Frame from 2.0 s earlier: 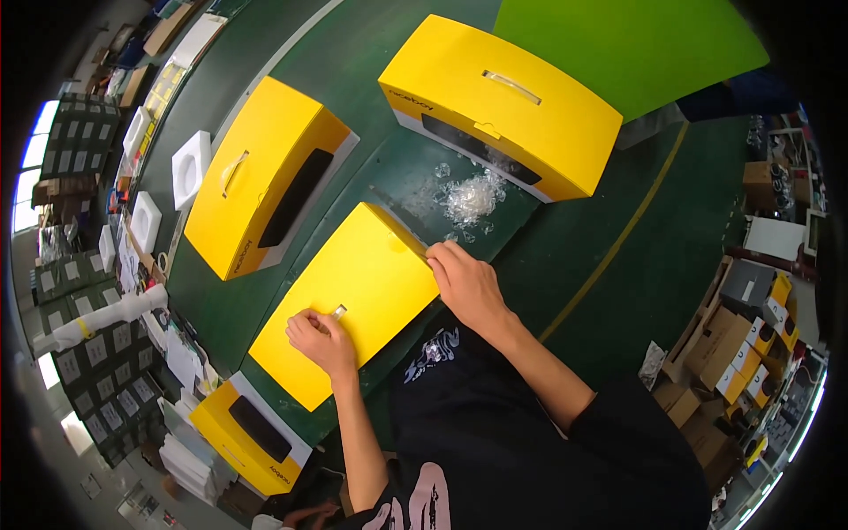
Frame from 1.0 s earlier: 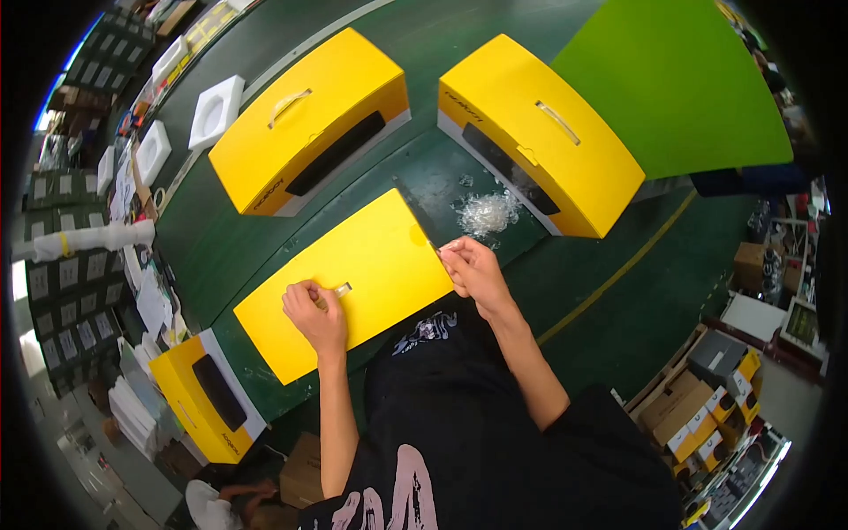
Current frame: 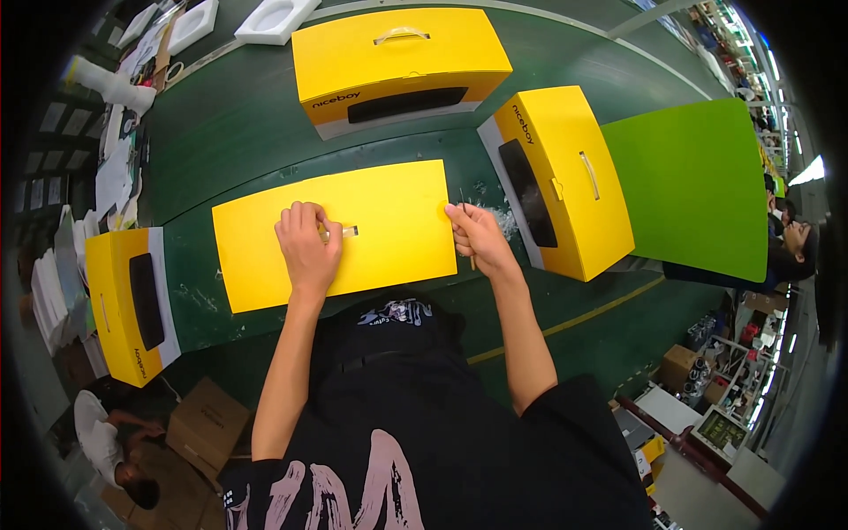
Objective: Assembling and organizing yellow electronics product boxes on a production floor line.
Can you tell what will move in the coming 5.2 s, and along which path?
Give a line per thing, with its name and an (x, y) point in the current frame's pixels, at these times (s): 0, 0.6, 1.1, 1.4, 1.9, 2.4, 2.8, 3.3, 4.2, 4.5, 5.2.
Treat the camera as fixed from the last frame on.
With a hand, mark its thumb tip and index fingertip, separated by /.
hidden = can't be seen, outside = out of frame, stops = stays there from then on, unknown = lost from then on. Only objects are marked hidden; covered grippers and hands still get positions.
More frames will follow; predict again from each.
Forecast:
yellow speaker box with handle: (338, 232) (336, 232) (336, 233) (335, 234) (335, 235) (338, 231) (343, 230) (351, 230) (380, 218) (369, 225) (336, 229)
thin metal tweezers: (470, 241) (466, 213) (466, 215) (466, 217) (476, 226) (471, 239) (533, 179) (513, 211) (488, 249) (477, 261) (442, 296)
right hand: (449, 206)/(459, 224) (447, 211)/(463, 227) (473, 192)/(483, 211) (447, 216)/(466, 229) (447, 215)/(460, 222) (452, 196)/(459, 204) (530, 144)/(531, 159) (470, 224)/(474, 230) (476, 236)/(472, 253) (469, 250)/(468, 257) (441, 254)/(424, 267)

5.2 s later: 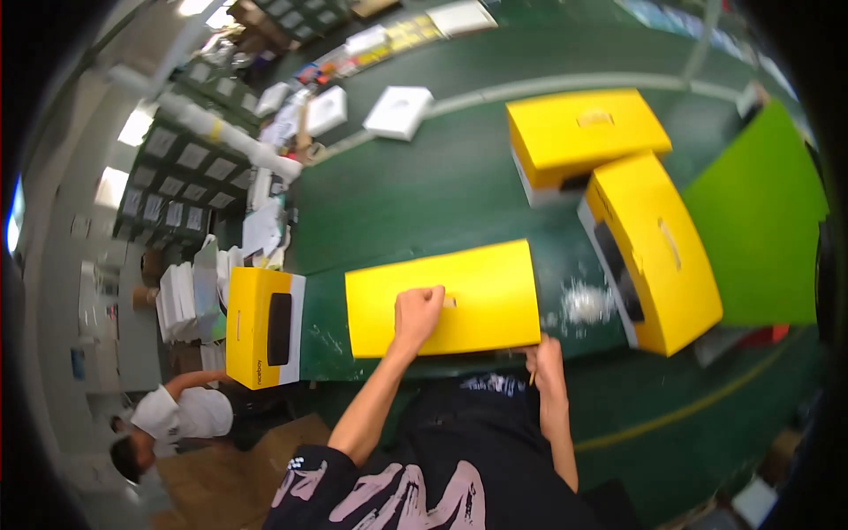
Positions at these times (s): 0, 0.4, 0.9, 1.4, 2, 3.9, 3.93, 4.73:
yellow speaker box with handle: (444, 299) (383, 300) (409, 302) (410, 305) (408, 306) (397, 307) (395, 306) (415, 302)
thin metal tweezers: (534, 367) (527, 283) hidden hidden hidden (507, 311) (507, 310) hidden
left hand: (436, 285)/(429, 303) (358, 283)/(385, 282) (373, 310)/(381, 297) (369, 311)/(375, 301) (366, 314)/(373, 305) (380, 310)/(383, 302) (380, 311)/(383, 302) (352, 303)/(365, 294)
right hand: (537, 329)/(521, 340) (514, 259)/(506, 252) (503, 326)/(508, 328) (494, 338)/(498, 340) (603, 315)/(603, 318) (490, 300)/(494, 323) (493, 296)/(496, 318) (577, 318)/(574, 329)

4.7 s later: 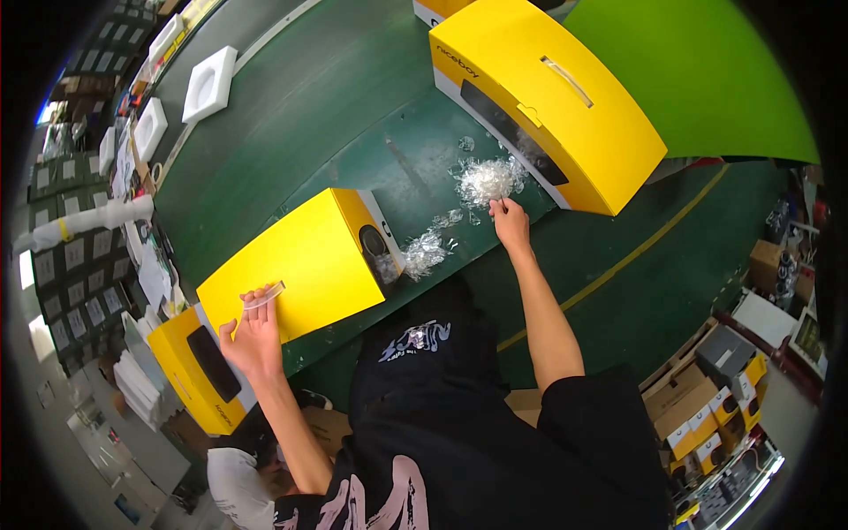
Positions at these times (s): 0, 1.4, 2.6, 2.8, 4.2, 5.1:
yellow speaker box with handle: (302, 268) (238, 146) (315, 63) stops
yellow speaker box with handle: hidden (200, 523) (200, 523) (143, 496) (298, 332) (318, 308)
left hand: (234, 316)/(243, 296) (198, 146)/(194, 141) (242, 450)/(242, 444) (218, 470)/(216, 460) (232, 343)/(240, 322) unknown
right hand: (491, 200)/(493, 212) (496, 186)/(491, 188) (133, 316)/(147, 319) (97, 338)/(108, 323) (378, 226)/(409, 242) (427, 253)/(429, 254)

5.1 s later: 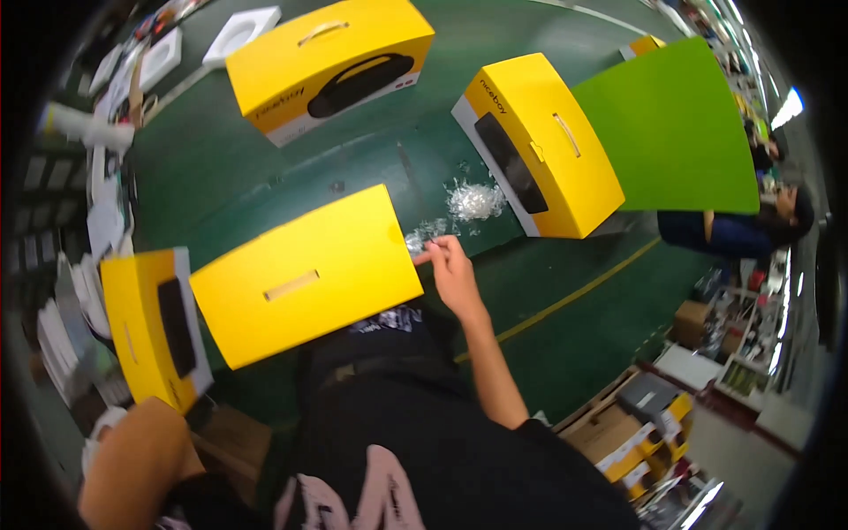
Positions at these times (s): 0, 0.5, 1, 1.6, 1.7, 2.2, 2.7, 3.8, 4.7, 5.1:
right hand: (436, 246)/(434, 249) (436, 260)/(432, 259) (431, 266)/(432, 265) (421, 260)/(423, 260) (421, 259)/(421, 260) (422, 258)/(424, 259) (466, 230)/(465, 238) (411, 239)/(417, 255) (405, 236)/(418, 255) (406, 236)/(419, 246)

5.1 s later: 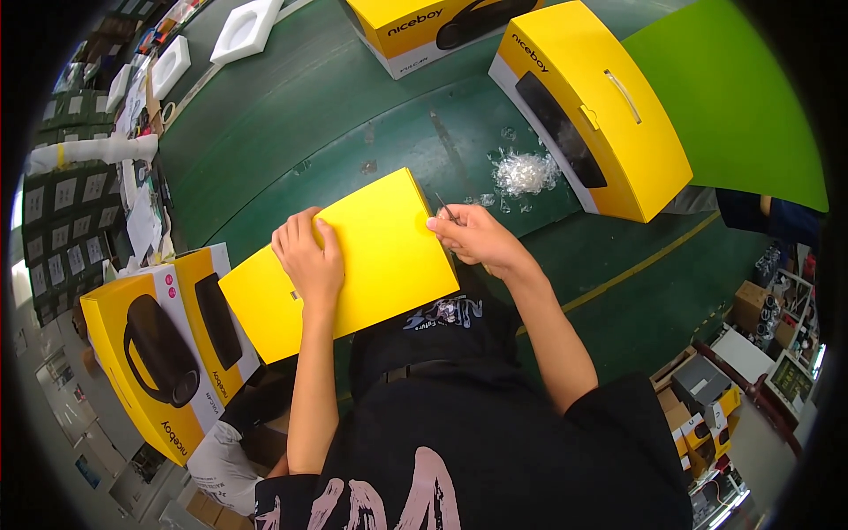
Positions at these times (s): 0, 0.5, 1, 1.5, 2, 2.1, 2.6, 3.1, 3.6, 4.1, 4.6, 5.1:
yellow speaker box with handle: (344, 268) (344, 268) (352, 264) (365, 256) (366, 257) (367, 255) (367, 256) (361, 258) (327, 274) (331, 275) (336, 274) (329, 278)
thin metal tweezers: (448, 212) (442, 211) (437, 211) (438, 233) (439, 256) (439, 255) (436, 254) (434, 231) (431, 209) (463, 196) (440, 221) (450, 200)
left hand: (320, 221)/(316, 214) (320, 223)/(317, 216) (318, 226)/(315, 217) (311, 228)/(306, 218) (304, 230)/(303, 220) (305, 230)/(303, 220) (305, 230)/(304, 220) (330, 231)/(319, 209) (441, 243)/(390, 189) (453, 240)/(397, 187) (445, 251)/(392, 192) unknown
right hand: (428, 222)/(445, 232) (449, 191)/(455, 222) (426, 208)/(436, 227) (479, 207)/(471, 207) (451, 268)/(451, 261) (451, 268)/(451, 262) (446, 268)/(448, 261) (463, 217)/(468, 235) (434, 222)/(452, 226) (444, 212)/(460, 224) (453, 243)/(441, 216) (453, 216)/(453, 206)

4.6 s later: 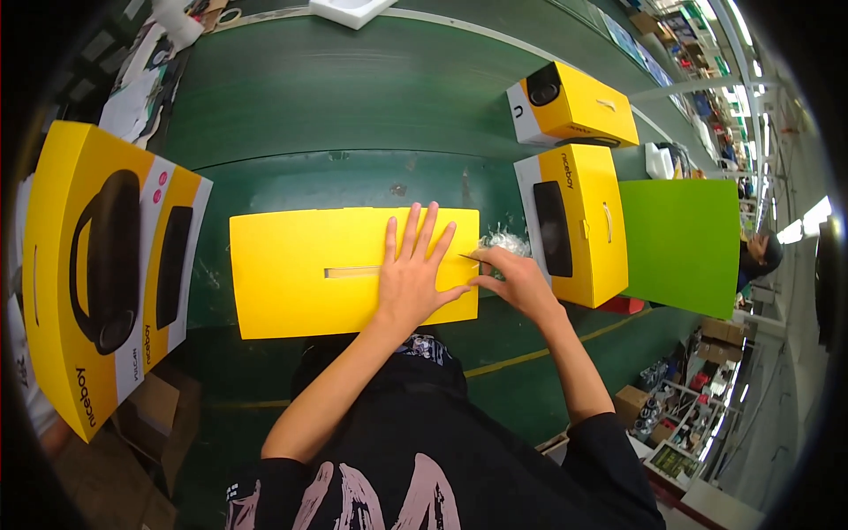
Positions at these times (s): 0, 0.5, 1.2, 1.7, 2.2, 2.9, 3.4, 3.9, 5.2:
yellow speaker box with handle: (355, 270) (352, 271) (348, 272) (352, 263) (420, 190) (402, 231) (390, 231) stops
thin metal tweezers: (476, 260) (483, 247) hidden hidden hidden hidden (497, 249) (491, 243) hidden
right hand: (478, 280)/(480, 256) (481, 260)/(483, 252) (513, 234)/(513, 234) (518, 251)/(515, 250) (475, 283)/(464, 287) (508, 264)/(497, 276) (507, 255)/(497, 270) (499, 255)/(498, 257) (503, 208)/(500, 232)

